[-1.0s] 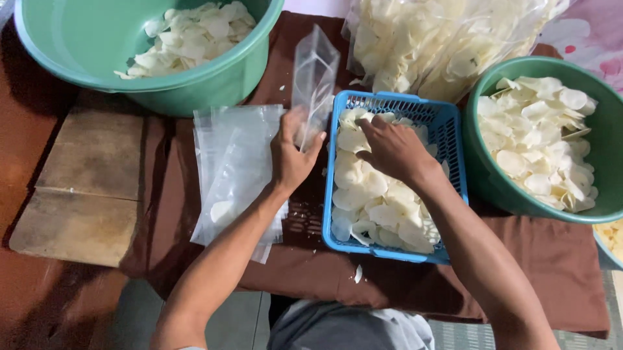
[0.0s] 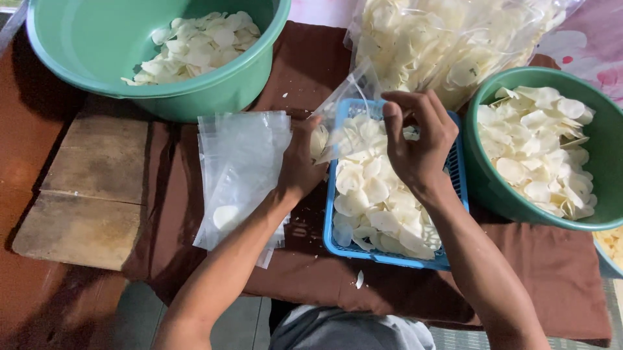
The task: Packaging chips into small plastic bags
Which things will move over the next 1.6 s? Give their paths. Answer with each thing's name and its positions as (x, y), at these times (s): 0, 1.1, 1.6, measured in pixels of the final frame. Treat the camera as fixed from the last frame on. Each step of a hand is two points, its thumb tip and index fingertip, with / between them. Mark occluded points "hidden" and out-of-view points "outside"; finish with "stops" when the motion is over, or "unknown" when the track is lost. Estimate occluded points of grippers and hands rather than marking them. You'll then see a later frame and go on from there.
small clear plastic bag: (343, 115) (334, 104) (335, 104)
left hand: (329, 153)/(320, 116) (328, 148)/(310, 113) (331, 147)/(309, 110)

